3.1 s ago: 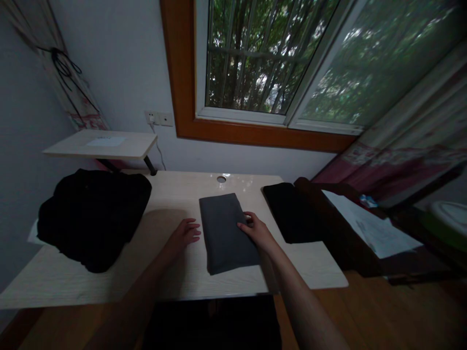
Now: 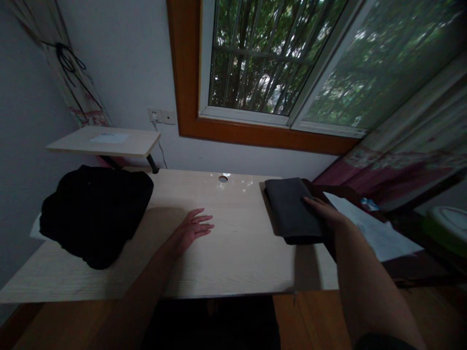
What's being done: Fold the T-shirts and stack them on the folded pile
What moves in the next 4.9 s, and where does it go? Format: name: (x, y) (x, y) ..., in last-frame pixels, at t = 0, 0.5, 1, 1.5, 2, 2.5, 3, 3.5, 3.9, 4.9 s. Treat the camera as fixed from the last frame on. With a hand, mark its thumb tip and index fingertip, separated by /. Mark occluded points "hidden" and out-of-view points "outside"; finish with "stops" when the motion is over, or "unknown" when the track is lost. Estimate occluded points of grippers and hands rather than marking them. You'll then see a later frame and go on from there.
right hand: (302, 198)/(303, 198) (316, 212)/(316, 207) (318, 216)/(317, 217) unknown

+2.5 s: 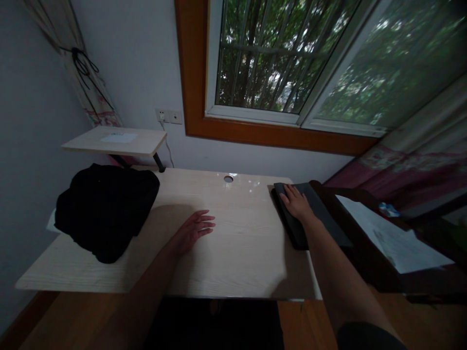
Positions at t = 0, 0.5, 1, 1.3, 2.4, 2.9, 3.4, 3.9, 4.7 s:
left hand: (203, 224)/(207, 212) (204, 224)/(208, 213) (205, 225)/(208, 214) (206, 225)/(208, 214) (204, 225)/(208, 214) (204, 226)/(208, 214) (205, 225)/(207, 214) (201, 222)/(202, 214) (103, 190)/(78, 181)
right hand: (282, 195)/(284, 186) (293, 217)/(293, 205) (302, 237)/(301, 221) (301, 219)/(299, 208) (291, 208)/(290, 200) (290, 225)/(292, 213) (258, 222)/(254, 211) (246, 224)/(242, 215) (247, 224)/(243, 216)

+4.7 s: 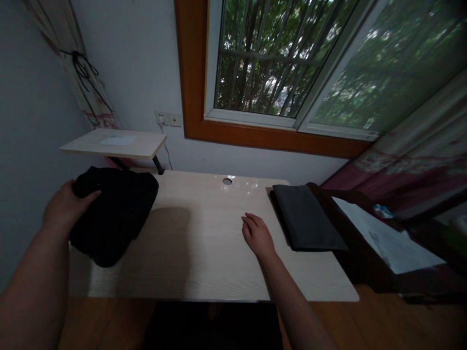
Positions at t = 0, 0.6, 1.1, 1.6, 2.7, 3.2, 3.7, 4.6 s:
black T-shirt with white and yellow print: (102, 199) (122, 189) (218, 223) (219, 230) (219, 230) (219, 229) (222, 230) (214, 226)
black T-shirt with gray-blue print: (120, 236) (120, 236) (120, 236) (117, 207) hidden (107, 202) (103, 205) (103, 205)
left hand: (102, 192)/(77, 183) (120, 179)/(111, 170) (208, 209)/(213, 200) (152, 212)/(147, 196) unknown
right hand: (246, 226)/(242, 218) (247, 226)/(242, 218) (247, 229)/(244, 216) (248, 231)/(246, 217) (248, 232)/(247, 215) (247, 232)/(246, 216) (246, 231)/(252, 210) (270, 222)/(265, 218)

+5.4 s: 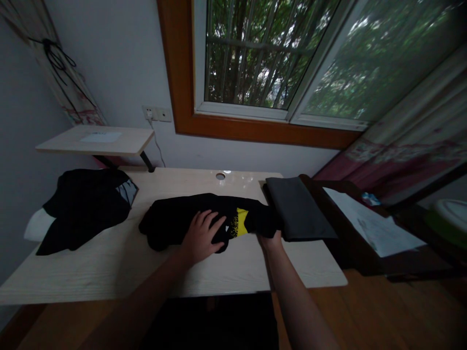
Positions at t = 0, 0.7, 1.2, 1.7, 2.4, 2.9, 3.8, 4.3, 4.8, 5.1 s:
black T-shirt with white and yellow print: (207, 219) (206, 218) (204, 216) (199, 220) (189, 235) (181, 237) (199, 249) (204, 253) (188, 238) (195, 250)
left hand: (220, 240)/(224, 219) (155, 195)/(158, 193) (152, 194)/(155, 195) unknown

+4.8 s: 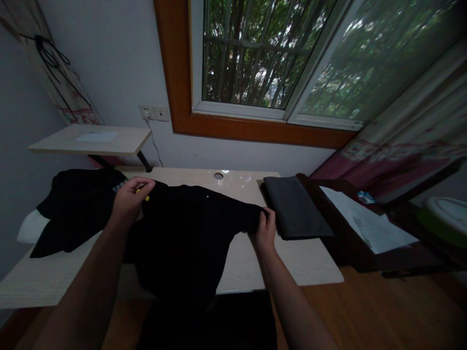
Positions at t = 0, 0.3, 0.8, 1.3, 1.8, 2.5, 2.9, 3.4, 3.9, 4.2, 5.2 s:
black T-shirt with white and yellow print: (186, 238) (193, 250) (192, 251) (190, 239) (189, 245) (188, 258) (191, 266) (199, 249) (199, 254) (198, 257) (198, 238)
left hand: (155, 186)/(154, 186) (171, 228)/(174, 230) (173, 215)/(177, 208) (145, 180)/(145, 179) (151, 214)/(150, 216) (172, 213)/(170, 212) (177, 234)/(175, 232) (166, 200)/(167, 200) (163, 217)/(159, 205) (148, 231)/(150, 225) (169, 220)/(172, 218)
right hand: (263, 213)/(262, 210) (269, 214)/(266, 211) (268, 216)/(265, 211) (261, 216)/(258, 211) (248, 220)/(242, 224) (225, 212)/(228, 211) (232, 229)/(235, 228) (244, 200)/(244, 198) (241, 234)/(240, 225) (248, 219)/(252, 222) (234, 225)/(230, 216)

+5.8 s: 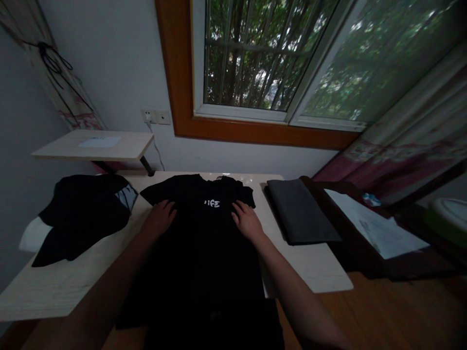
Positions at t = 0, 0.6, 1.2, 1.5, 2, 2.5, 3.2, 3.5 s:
black T-shirt with white and yellow print: (201, 243) (205, 236) (205, 233) (204, 236) (205, 238) (207, 227) (209, 212) (208, 214)
left hand: (175, 210)/(174, 203) (177, 198)/(177, 189) (178, 196)/(177, 188) (174, 207)/(179, 200) (173, 229)/(178, 220) (177, 209)/(179, 201) (176, 198)/(178, 190) (176, 204)/(178, 197)
right hand: (234, 213)/(233, 204) (231, 195)/(231, 188) (232, 194)/(233, 185) (237, 202)/(236, 194) (244, 222)/(241, 212) (238, 204)/(238, 196) (234, 190)/(233, 183) (236, 205)/(234, 196)

